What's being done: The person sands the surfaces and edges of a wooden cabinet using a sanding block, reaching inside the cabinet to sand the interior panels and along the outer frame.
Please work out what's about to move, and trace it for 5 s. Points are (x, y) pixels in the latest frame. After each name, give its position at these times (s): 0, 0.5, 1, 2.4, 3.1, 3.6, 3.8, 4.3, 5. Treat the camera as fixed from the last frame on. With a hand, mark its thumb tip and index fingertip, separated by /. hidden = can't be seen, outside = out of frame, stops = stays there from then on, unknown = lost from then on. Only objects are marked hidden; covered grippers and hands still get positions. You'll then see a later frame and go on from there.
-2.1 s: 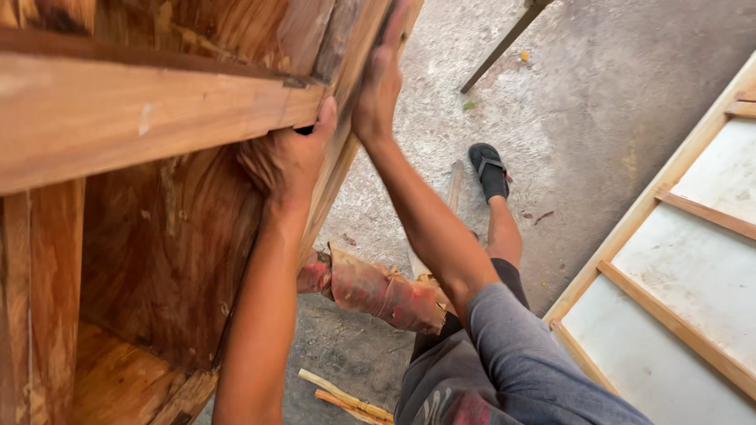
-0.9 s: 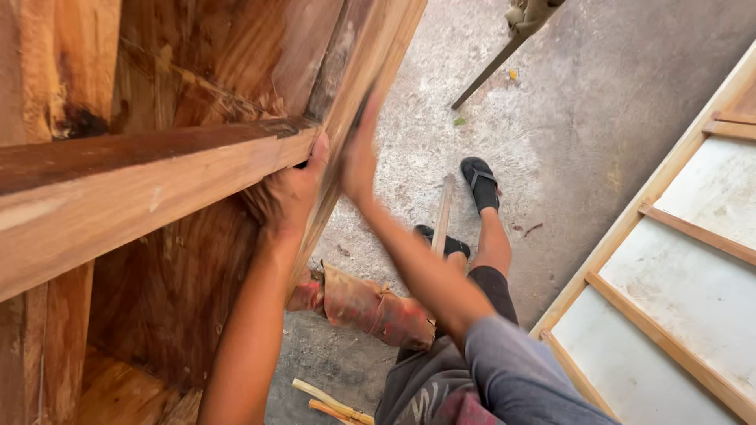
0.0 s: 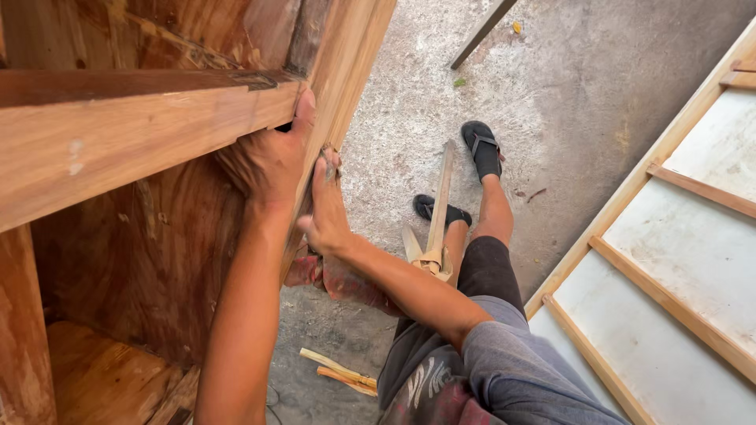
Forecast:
dark grey sanding block: (331, 161) (378, 67) (346, 139) outside outside outside outside outside hidden
left hand: (315, 97)/(284, 99) (316, 93)/(275, 92) (316, 92)/(282, 99) (316, 95)/(258, 76) outside outside outside outside outside
right hand: (302, 178)/(340, 131) (345, 115)/(380, 82) (336, 139)/(372, 89) outside outside (394, 10)/outside outside outside outside

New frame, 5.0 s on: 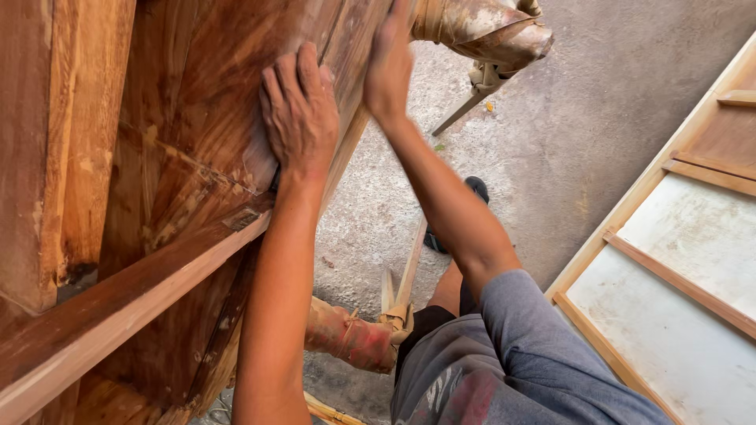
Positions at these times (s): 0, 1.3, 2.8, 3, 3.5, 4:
left hand: (324, 69)/(308, 43) outside outside outside stops
right hand: (384, 36)/(402, 1) outside outside outside outside outside

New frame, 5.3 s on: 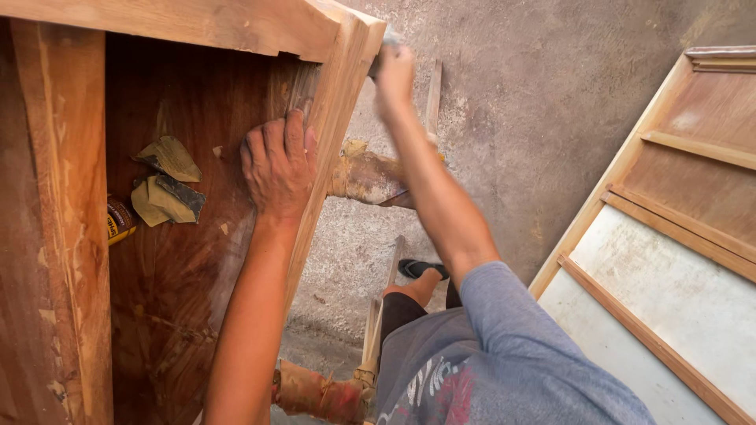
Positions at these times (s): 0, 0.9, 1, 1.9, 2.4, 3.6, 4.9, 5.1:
dark grey sanding block: (385, 50) (367, 119) (390, 47) (425, 365) outside outside outside outside
left hand: (311, 131)/(296, 110) (302, 128)/(287, 110) (301, 124)/(286, 107) (412, 390)/(409, 362) outside outside outside outside
right hand: (389, 42)/(380, 45) (370, 127)/(364, 110) (380, 71)/(386, 59) (433, 361)/(426, 341) outside outside outside outside

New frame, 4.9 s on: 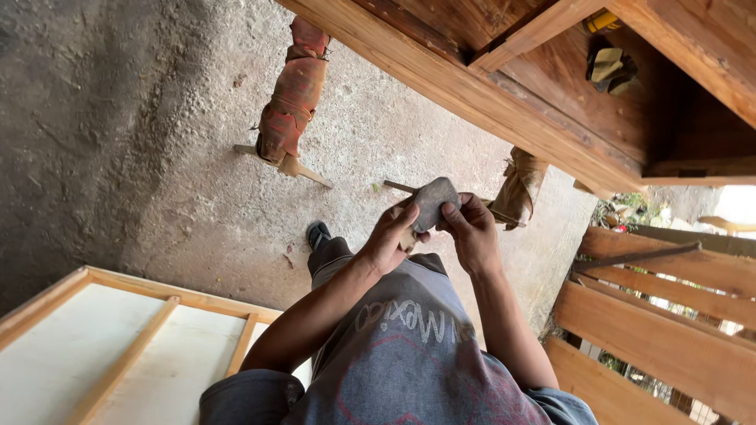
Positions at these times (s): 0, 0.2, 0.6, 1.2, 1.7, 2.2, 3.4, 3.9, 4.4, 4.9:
dark grey sanding block: (432, 203) (461, 190) (484, 153) (441, 130) (400, 50) (424, 59) (377, 30) (345, 13) (336, 7) (353, 17)
crumpled tan sandpaper piece: (408, 238) (449, 231) (499, 186) outside (463, 22) (457, 12) (460, 7) outside (451, 50) outside
left hand: (413, 212)/(432, 210) (445, 195)/(460, 201) (487, 157)/(490, 154) (447, 122)/(439, 107) (414, 45)/(404, 38) (434, 62)/(423, 41) (392, 27)/(380, 15) (357, 23)/(352, 10) (350, 17)/(340, 2) (353, 10)/outside
right hand: (446, 207)/(445, 204) (473, 192)/(471, 188) (503, 181)/(500, 182) (550, 15)/(559, 20) (472, 20)/(478, 16) (472, 13)/(474, 12) (468, 11)/(472, 7) (480, 19)/(482, 18) (457, 65)/(458, 60) outside

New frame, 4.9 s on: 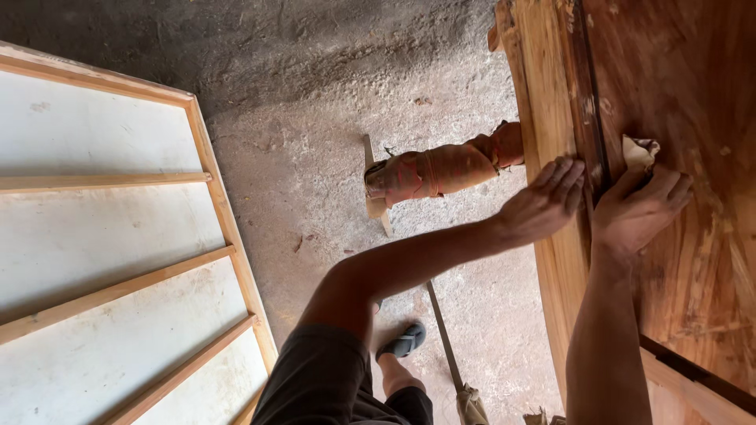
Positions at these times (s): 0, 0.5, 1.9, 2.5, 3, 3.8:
dark grey sanding block: (562, 179) (534, 207) (568, 195) (559, 256) (377, 356) (252, 229)
left hand: (570, 175)/(574, 159) (545, 216)/(545, 207) (572, 205)/(578, 176) (546, 254)/(548, 249) (362, 344)/(371, 326) (229, 248)/(244, 209)
right hand: (647, 179)/(650, 171) (649, 190)/(652, 185) (642, 165)/(649, 164) (646, 164)/(654, 169) (400, 361)/(394, 345) (262, 239)/(271, 235)

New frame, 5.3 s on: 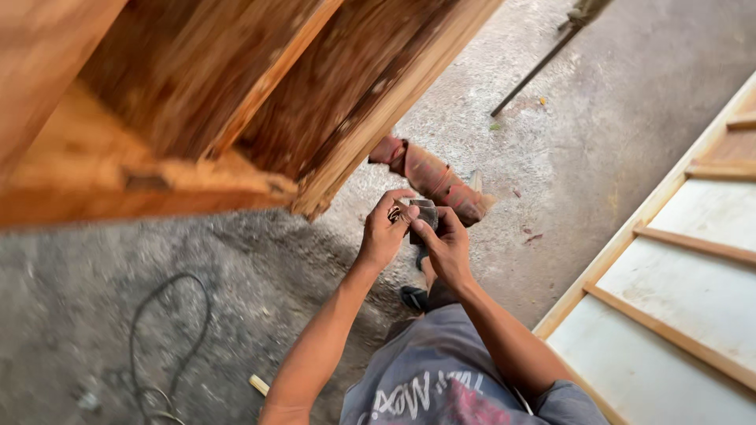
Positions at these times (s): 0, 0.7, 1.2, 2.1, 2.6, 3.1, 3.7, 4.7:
dark grey sanding block: (422, 217) (415, 71) (444, 35) (427, 55) (393, 101) (336, 160) (350, 150) (353, 148)
crumpled tan sandpaper piece: (396, 214) hidden hidden hidden hidden (323, 208) hidden hidden
left hand: (415, 207)/(413, 198) (406, 27)/(403, 21) (399, 40)/(395, 32) (403, 27)/(403, 16) (400, 29)/(399, 19) (334, 207)/(331, 198) (280, 207)/(276, 200) (280, 206)/(275, 196)
right hand: (417, 220)/(420, 217) (417, 59)/(416, 68) (439, 35)/(436, 50) (438, 33)/(440, 34) (389, 90)/(391, 98) (345, 141)/(352, 138) (341, 152)/(343, 161) (348, 139)/(352, 140)

